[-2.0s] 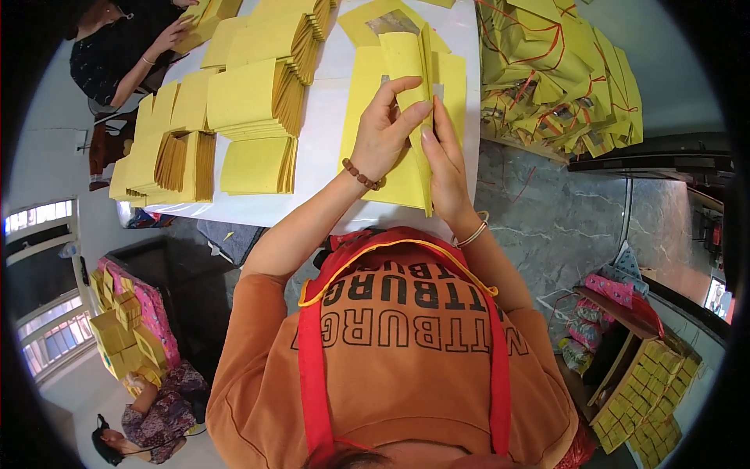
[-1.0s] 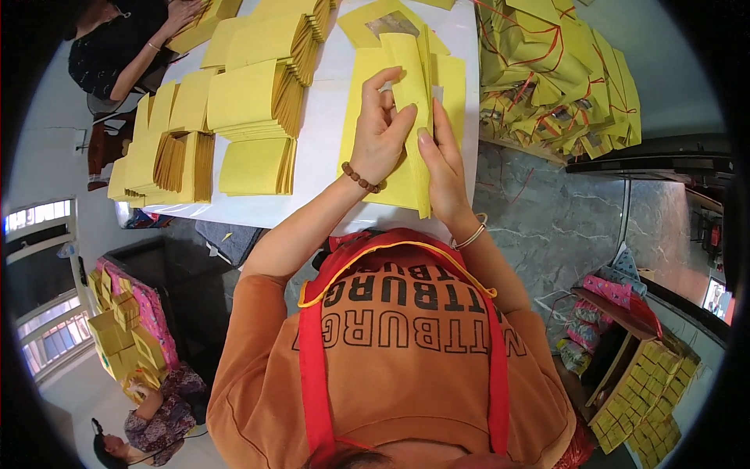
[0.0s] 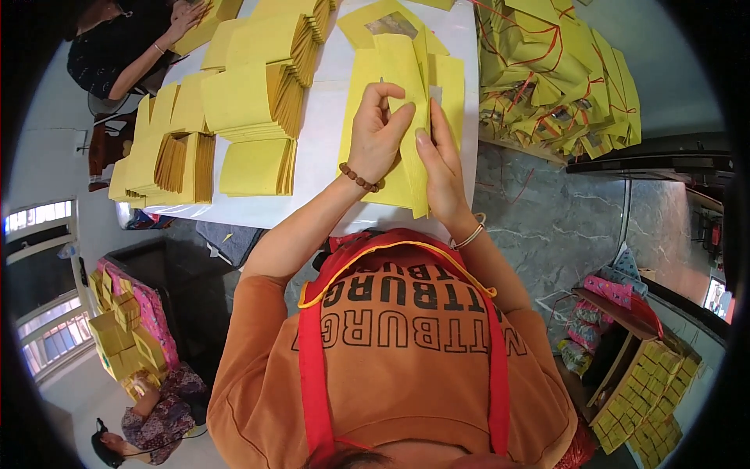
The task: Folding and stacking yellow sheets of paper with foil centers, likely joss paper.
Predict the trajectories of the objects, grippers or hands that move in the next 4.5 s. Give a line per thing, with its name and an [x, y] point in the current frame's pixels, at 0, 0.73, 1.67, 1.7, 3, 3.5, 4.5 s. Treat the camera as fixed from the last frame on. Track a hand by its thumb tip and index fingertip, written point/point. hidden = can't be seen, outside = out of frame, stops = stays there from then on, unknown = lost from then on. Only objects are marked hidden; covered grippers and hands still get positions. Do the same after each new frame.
right hand: [421, 132]/[429, 101] [419, 133]/[429, 101] [413, 137]/[427, 102] [413, 137]/[427, 102] [427, 131]/[429, 104] [416, 135]/[427, 101] [422, 145]/[447, 99]

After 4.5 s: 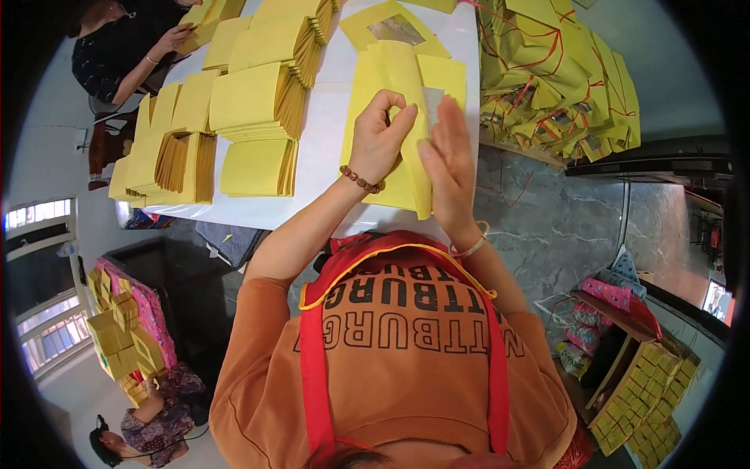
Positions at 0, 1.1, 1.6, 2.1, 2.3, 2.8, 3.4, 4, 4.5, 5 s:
batch of yellow foil-centered paper sheets: [403, 124] [406, 130] [406, 129] [409, 128] [407, 127] [406, 126] [405, 123] [404, 125] [409, 124] [412, 153]
left hand: [413, 108]/[407, 110] [428, 116]/[423, 105] [420, 113]/[419, 99] [400, 107]/[403, 86] [419, 111]/[421, 103] [423, 117]/[419, 99] [410, 112]/[409, 105] [397, 92]/[397, 75] [340, 135]/[317, 80] [381, 177]/[386, 151]
right hand: [423, 147]/[448, 101] [419, 186]/[448, 130] [434, 174]/[472, 124] [437, 176]/[474, 126] [435, 176]/[471, 126] [440, 175]/[475, 126] [442, 161]/[460, 120] [429, 146]/[445, 106] [470, 138]/[458, 109] [470, 181]/[489, 137]

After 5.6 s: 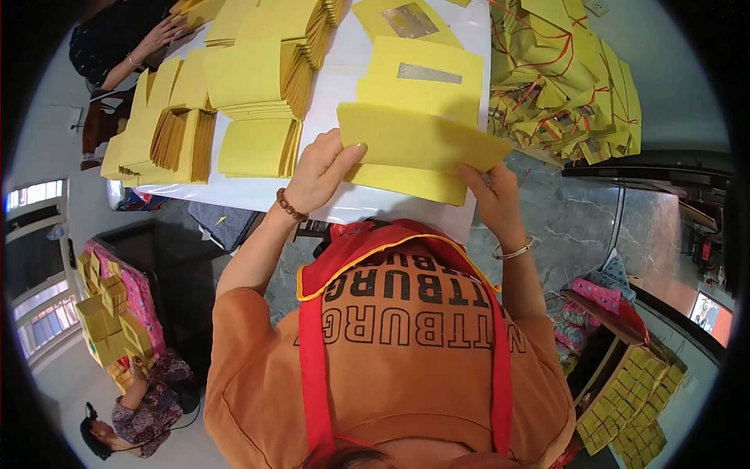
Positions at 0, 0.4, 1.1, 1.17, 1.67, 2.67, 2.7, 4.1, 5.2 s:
batch of yellow foil-centered paper sheets: [416, 138] [415, 123] [415, 121] [415, 121] [417, 120] [410, 120] [407, 119] [247, 149] [264, 140]
left hand: [358, 152]/[366, 139] [363, 124]/[365, 126] [370, 114]/[363, 107] [371, 117]/[361, 102] [423, 134]/[430, 98] [414, 133]/[411, 92] [414, 132]/[412, 92] [240, 159]/[254, 138] [269, 140]/[267, 125]
right hand: [462, 170]/[461, 159] [467, 144]/[475, 128] [464, 141]/[470, 123] [464, 141]/[470, 123] [464, 141]/[470, 124] [404, 155]/[407, 108] [405, 155]/[407, 108] [530, 131]/[526, 114] [470, 159]/[473, 139]

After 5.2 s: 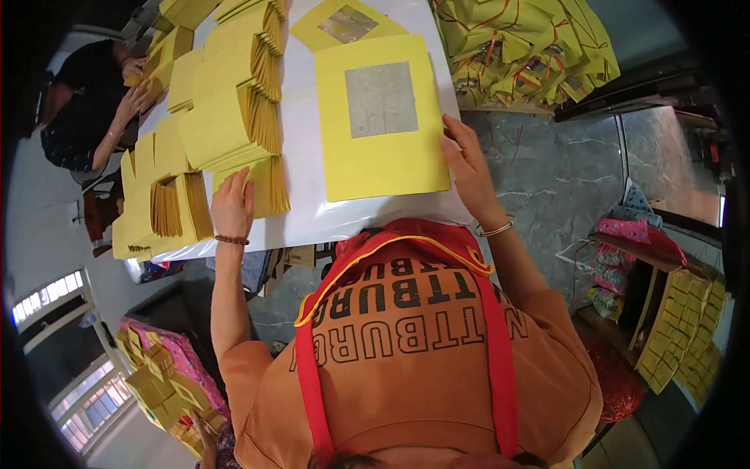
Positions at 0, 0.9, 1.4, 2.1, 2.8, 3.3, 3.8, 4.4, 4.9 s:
batch of yellow foil-centered paper sheets: [381, 117] [380, 94] [380, 99] [376, 105] stops
left hand: [254, 183]/[247, 169] [398, 101]/[393, 99] [396, 102]/[393, 102] [398, 100]/[396, 101] [388, 96]/[392, 100] [398, 97]/[398, 103] [408, 101]/[402, 99] [412, 105]/[397, 84] [388, 98]/[391, 95]
right hand: [445, 141]/[443, 119] [386, 183]/[412, 123] [394, 180]/[427, 121] [394, 179]/[408, 131] [422, 153]/[430, 104] [441, 93]/[423, 75] [453, 93]/[423, 75] [457, 95]/[425, 72] [462, 94]/[426, 72]

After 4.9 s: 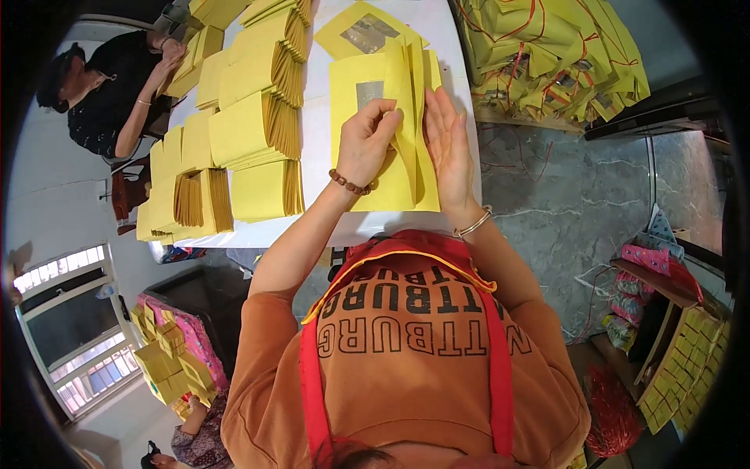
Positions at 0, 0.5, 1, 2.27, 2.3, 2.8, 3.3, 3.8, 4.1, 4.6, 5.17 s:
left hand: [398, 112]/[403, 109] [393, 109]/[396, 96] [422, 121]/[410, 99] [396, 111]/[402, 100] [394, 110]/[401, 97] [414, 117]/[407, 104] [393, 110]/[396, 96] [410, 114]/[408, 103] [399, 110]/[401, 103] [394, 117]/[402, 99] [402, 111]/[404, 102]

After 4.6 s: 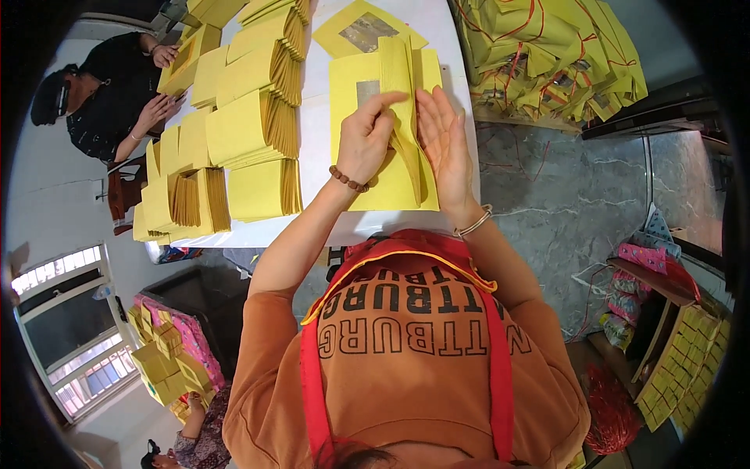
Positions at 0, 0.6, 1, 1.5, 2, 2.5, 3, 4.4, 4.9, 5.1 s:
batch of yellow foil-centered paper sheets: [384, 121] [384, 121] [383, 122] [384, 122] [384, 122] [384, 122] [385, 123] [388, 127] [391, 176] [390, 180]
left hand: [393, 117]/[400, 98] [401, 110]/[403, 101] [388, 105]/[395, 93] [403, 109]/[404, 102] [403, 110]/[405, 101] [407, 112]/[406, 101] [413, 116]/[410, 102] [309, 125]/[309, 84] [357, 208]/[363, 184] [361, 214]/[361, 190]

